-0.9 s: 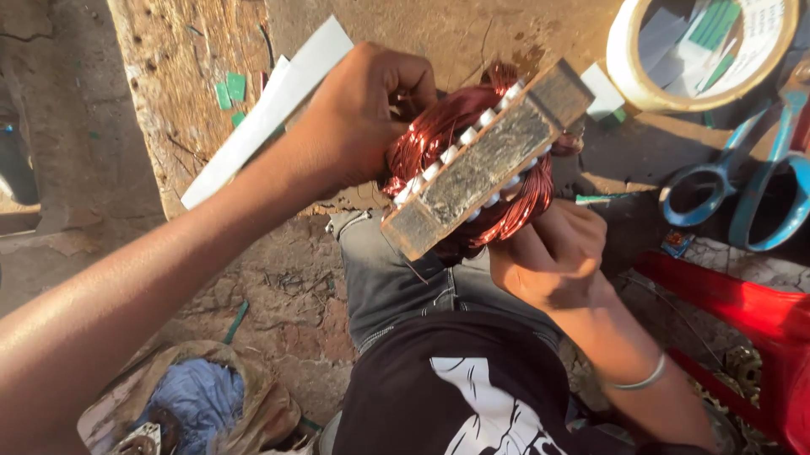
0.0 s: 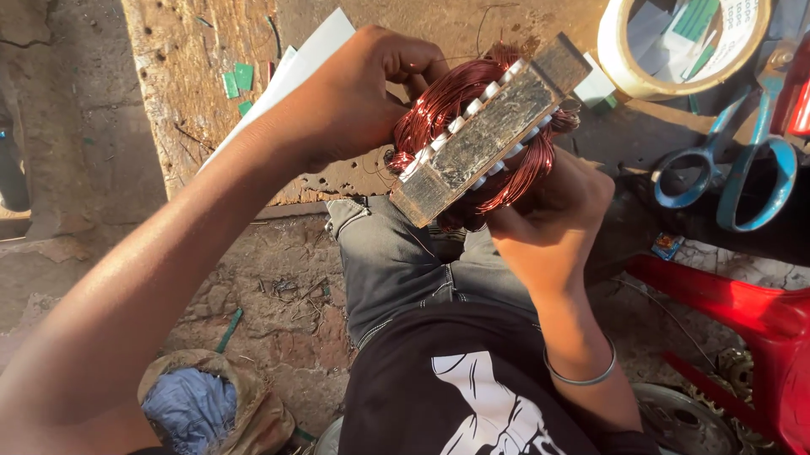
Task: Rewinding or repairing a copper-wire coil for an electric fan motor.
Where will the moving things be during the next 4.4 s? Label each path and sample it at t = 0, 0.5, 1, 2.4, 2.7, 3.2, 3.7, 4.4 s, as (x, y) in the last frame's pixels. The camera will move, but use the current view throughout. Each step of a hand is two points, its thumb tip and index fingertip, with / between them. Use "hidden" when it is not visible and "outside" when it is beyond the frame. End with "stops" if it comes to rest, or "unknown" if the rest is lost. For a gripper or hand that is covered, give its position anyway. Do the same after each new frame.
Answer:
fan motor stator with copper windings: (487, 131) (490, 141) (491, 139) (494, 156) (493, 158) (498, 151) (497, 169) (501, 156)
left hand: (446, 125)/(450, 105) (416, 125)/(444, 100) (421, 120)/(461, 103) (447, 140)/(438, 122) (444, 131)/(438, 119) (452, 134)/(451, 114) (434, 127)/(431, 113) (436, 117)/(438, 101)
right hand: (489, 178)/(506, 167) (494, 189)/(502, 156) (486, 180)/(499, 153) (494, 192)/(502, 172) (468, 212)/(492, 182) (496, 213)/(502, 211) (501, 224)/(487, 221) (499, 211)/(496, 213)

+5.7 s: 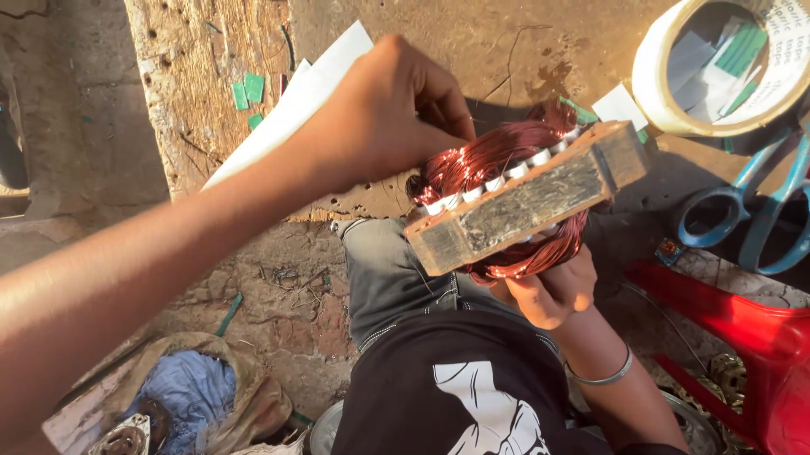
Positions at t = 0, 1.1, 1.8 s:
fan motor stator with copper windings: (523, 198) (521, 181) (524, 165)
left hand: (459, 155)/(462, 140) (454, 147)/(459, 135) (465, 139)/(463, 119)
right hand: (502, 254)/(508, 265) (535, 189)/(526, 165) (601, 218)/(605, 207)

